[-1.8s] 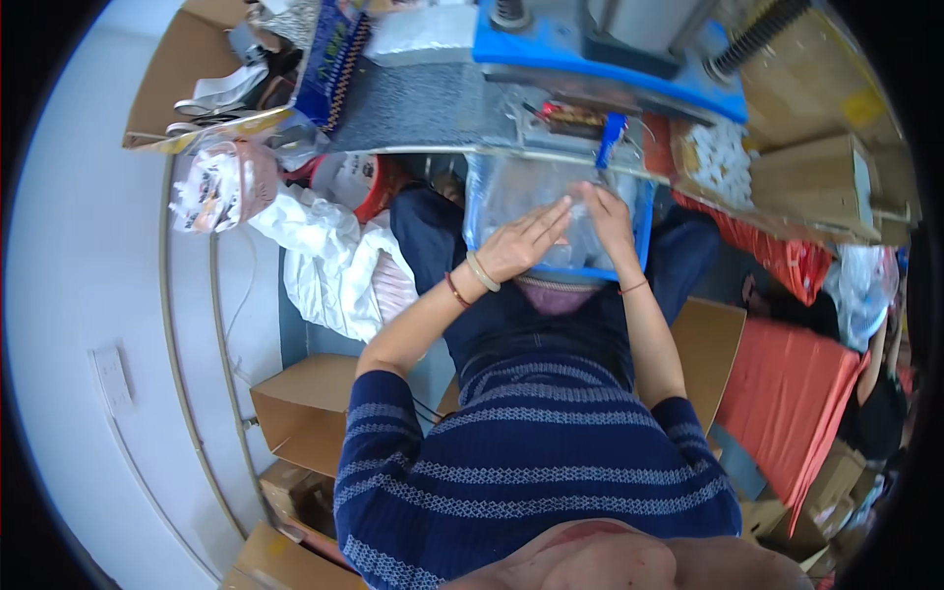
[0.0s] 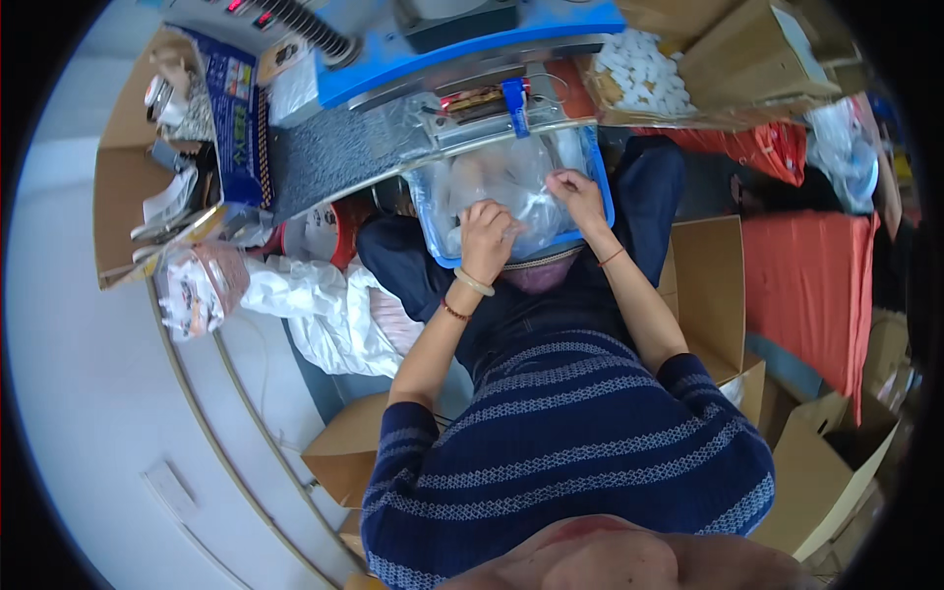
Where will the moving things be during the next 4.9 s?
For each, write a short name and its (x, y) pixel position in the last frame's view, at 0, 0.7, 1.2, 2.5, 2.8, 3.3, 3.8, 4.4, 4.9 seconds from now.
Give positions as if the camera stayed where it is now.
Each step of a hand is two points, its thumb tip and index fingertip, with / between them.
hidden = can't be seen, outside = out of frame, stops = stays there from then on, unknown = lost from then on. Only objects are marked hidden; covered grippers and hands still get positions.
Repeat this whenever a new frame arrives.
clear plastic bag filled with pouches: (501, 192) (544, 202) (810, 453) (710, 424) (723, 405) (724, 402) (724, 402) hidden hidden
empty clear plastic bag: hidden hidden (549, 195) (549, 195) (549, 195) (519, 196) (521, 202) (507, 201) (506, 202)
left hand: (519, 227)/(517, 218) (539, 257)/(544, 248) (675, 272)/(709, 231) (503, 212)/(505, 203) (485, 196)/(481, 193) (511, 231)/(509, 225) (507, 228)/(504, 223) (484, 202)/(478, 200) (478, 194)/(482, 176)
right hand: (549, 178)/(550, 187) (517, 283)/(520, 263) (810, 397)/(814, 381) (701, 407)/(706, 404) (712, 382)/(705, 379) (755, 335)/(764, 336) (588, 216)/(587, 206) (517, 217)/(525, 213) (520, 182)/(533, 183)

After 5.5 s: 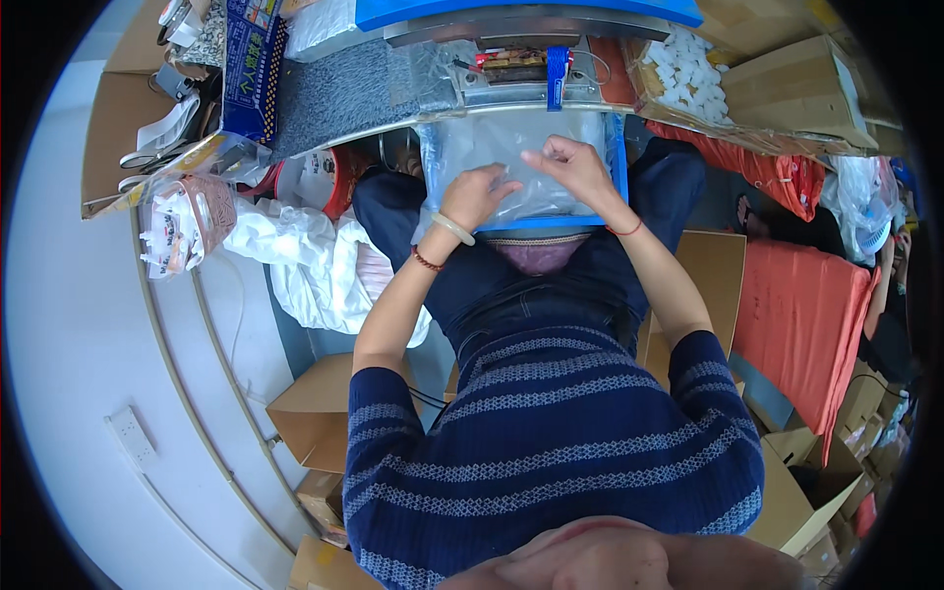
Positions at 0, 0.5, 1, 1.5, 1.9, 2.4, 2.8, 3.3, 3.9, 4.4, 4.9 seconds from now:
empty clear plastic bag: (519, 170) (529, 201) (517, 210) (510, 199) (524, 224) (545, 189) (519, 173) (525, 168) (515, 168) (500, 173) (509, 182)
left hand: (512, 189)/(503, 167) (460, 196)/(449, 187) (419, 202)/(416, 192) (364, 228)/(367, 222) (375, 243)/(403, 232) (447, 177)/(441, 168) (410, 141)/(405, 131) (410, 122)/(403, 111) (413, 125)/(413, 121) (412, 127)/(414, 123) (433, 146)/(434, 142)
right hand: (532, 154)/(551, 166) (600, 174)/(605, 173) (634, 180)/(632, 162) (707, 167)/(709, 163) (699, 220)/(674, 212) (649, 158)/(645, 169) (620, 101)/(606, 87) (684, 105)/(666, 101) (658, 101)/(650, 93) (542, 176)/(541, 176) (529, 152)/(533, 145)

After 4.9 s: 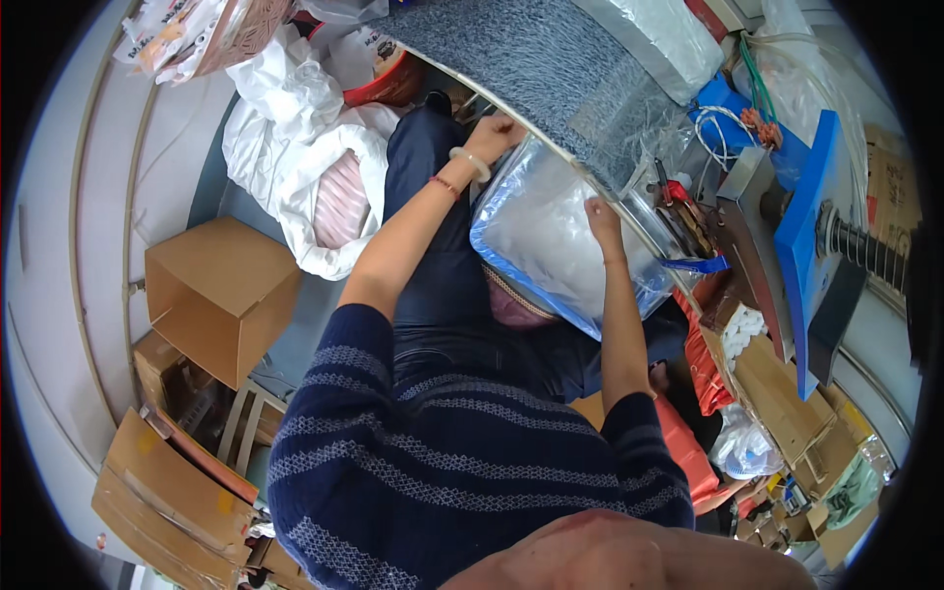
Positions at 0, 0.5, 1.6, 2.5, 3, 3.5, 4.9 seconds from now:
empty clear plastic bag: (561, 239) (589, 221) (585, 230) stops
left hand: (525, 134)/(528, 130) (437, 138)/(441, 124) (441, 132)/(438, 129) (408, 152)/(405, 138) (429, 131)/(415, 125) (431, 136)/(431, 139) (376, 144)/(368, 156)
right hand: (580, 204)/(587, 200) (584, 227)/(585, 225) (590, 266)/(593, 263) (584, 265)/(585, 259) (590, 277)/(592, 274) (584, 278)/(585, 275) (589, 268)/(591, 264)

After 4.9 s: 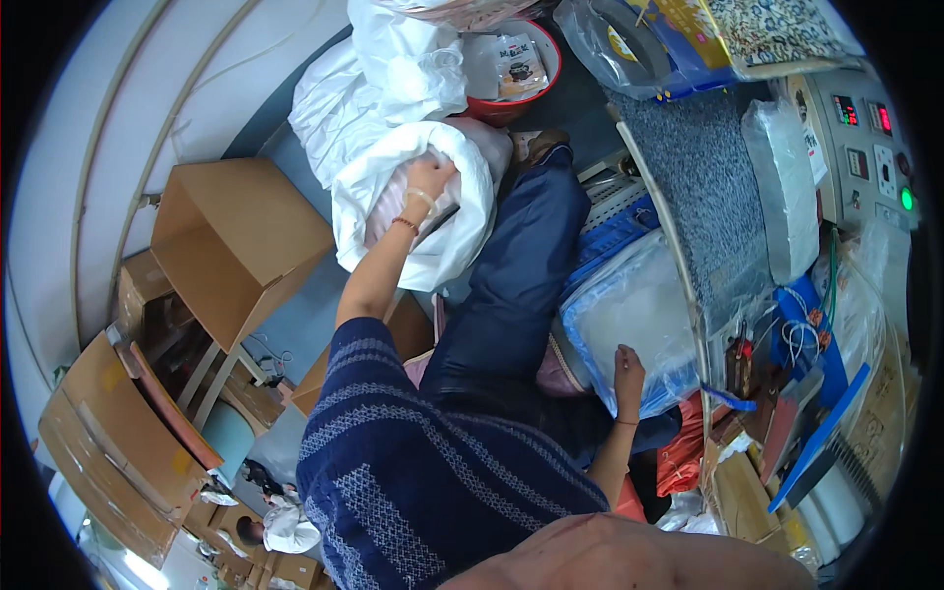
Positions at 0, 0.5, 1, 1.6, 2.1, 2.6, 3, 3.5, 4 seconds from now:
stack of printed white pouches: (420, 199) (510, 277) (657, 446) (655, 455) (644, 413) (653, 433) (653, 424) (647, 412) (652, 423)
left hand: (455, 169)/(440, 175) (468, 291)/(464, 298) (596, 463)/(612, 433) (637, 477)/(667, 445) (648, 491)/(674, 460) (647, 480)/(672, 445) (653, 482)/(673, 450) (649, 478)/(670, 448) (655, 468)/(672, 441)
right hand: (620, 351)/(621, 347) (603, 368)/(602, 325) (656, 474)/(683, 448) (677, 462)/(685, 435) (640, 364)/(643, 336) (676, 407)/(678, 376) (665, 395)/(659, 357) (651, 372)/(650, 344) (668, 399)/(670, 368)

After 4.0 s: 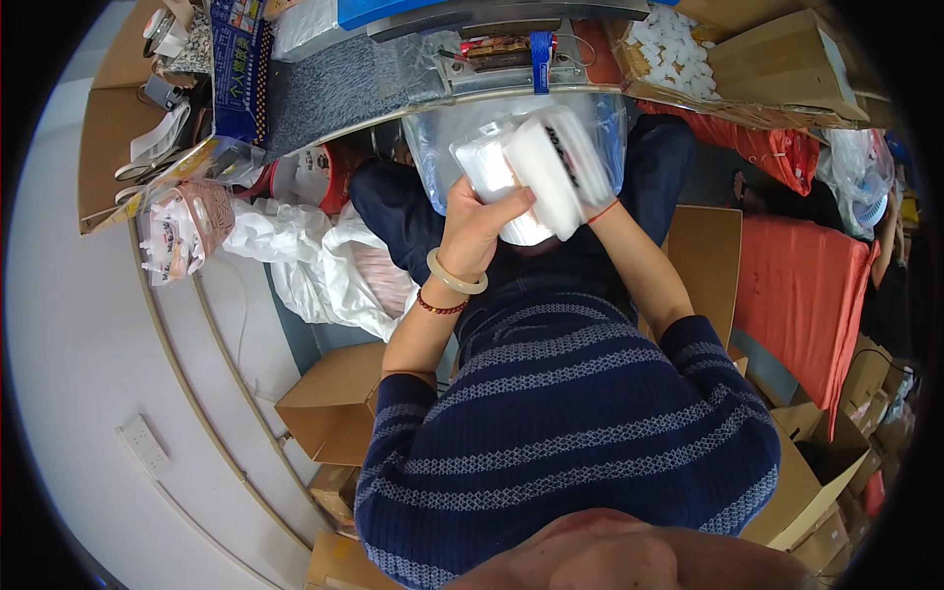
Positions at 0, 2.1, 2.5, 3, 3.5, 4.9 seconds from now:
stack of printed white pouches: (534, 171) (410, 185) (417, 212) (428, 255) (431, 254) (335, 80)
left hand: (534, 192)/(525, 159) (404, 226)/(393, 214) (395, 257)/(398, 234) (409, 276)/(409, 263) (434, 278)/(407, 266) (323, 104)/(298, 78)
right hand: (549, 139)/(523, 127) (465, 184)/(454, 155) (410, 289)/(403, 236) (427, 261)/(430, 254) (429, 266)/(434, 259) (371, 90)/(390, 62)

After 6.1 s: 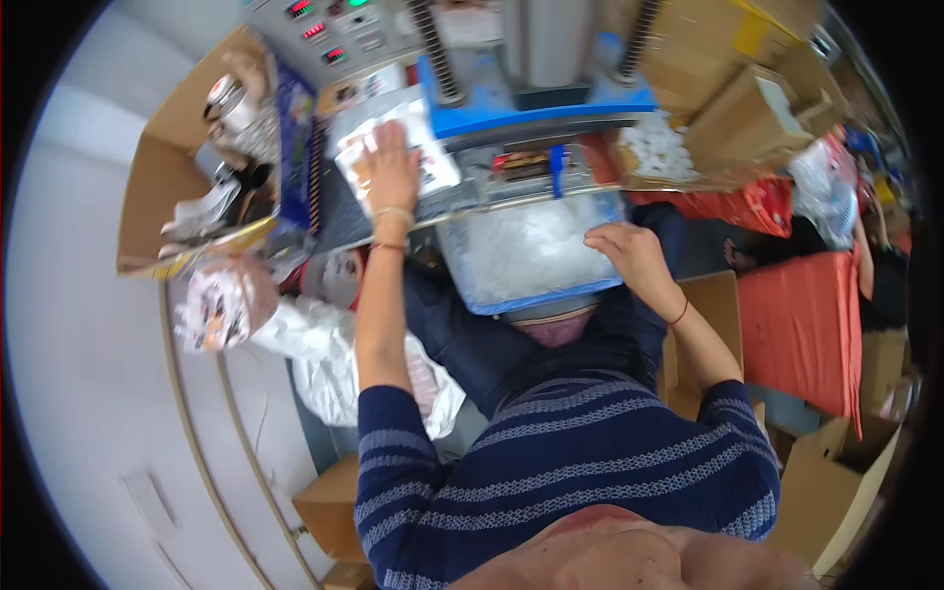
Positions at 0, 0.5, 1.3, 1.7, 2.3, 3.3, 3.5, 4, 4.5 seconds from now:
printed white pouch: hidden hidden hidden (420, 210) (502, 245) (537, 217) (541, 219) (541, 219) hidden
printed white pouch: hidden hidden hidden hidden hidden hidden hidden (423, 209) (520, 208)
small white plastic spout: hidden hidden hidden (641, 144) (543, 216) hidden hidden hidden hidden
small white plastic spout: hidden hidden hidden hidden hidden hidden hidden (648, 142) (544, 188)
left hand: (416, 154)/(397, 125) (407, 164)/(393, 146) (424, 184)/(404, 156) (440, 236)/(441, 203) (498, 252)/(500, 239) (525, 194)/(531, 195) (482, 202)/(475, 199) (432, 234)/(438, 210) (513, 241)/(509, 230)
right hand: (592, 243)/(592, 238) (796, 102)/(795, 94) (632, 154)/(630, 146) (639, 149)/(640, 138) (564, 241)/(559, 224) (634, 144)/(636, 135) (632, 149)/(633, 141) (646, 143)/(648, 131) (553, 203)/(546, 185)

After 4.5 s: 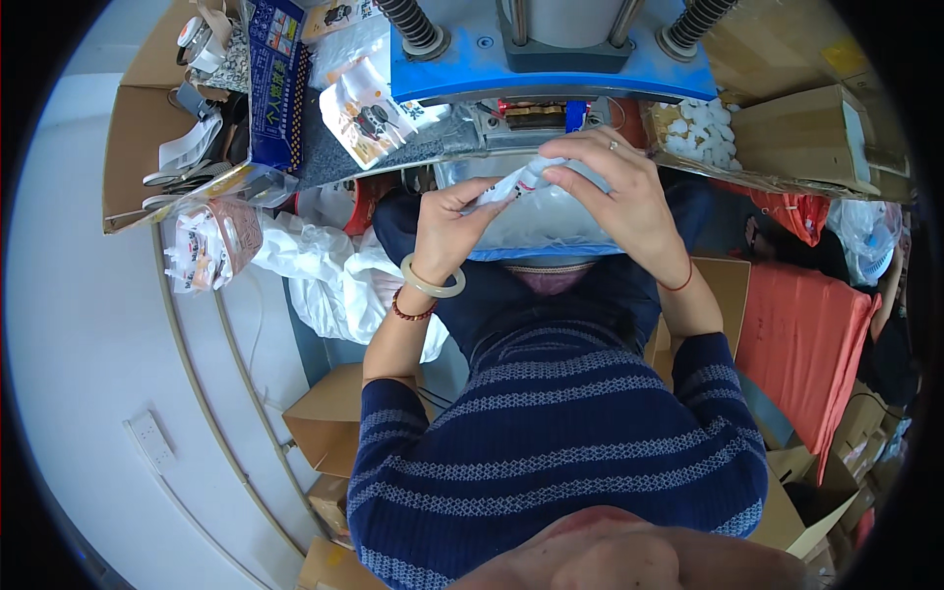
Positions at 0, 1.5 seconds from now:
printed white pouch: (513, 183) (527, 145)
small white plastic spout: (549, 162) (544, 125)

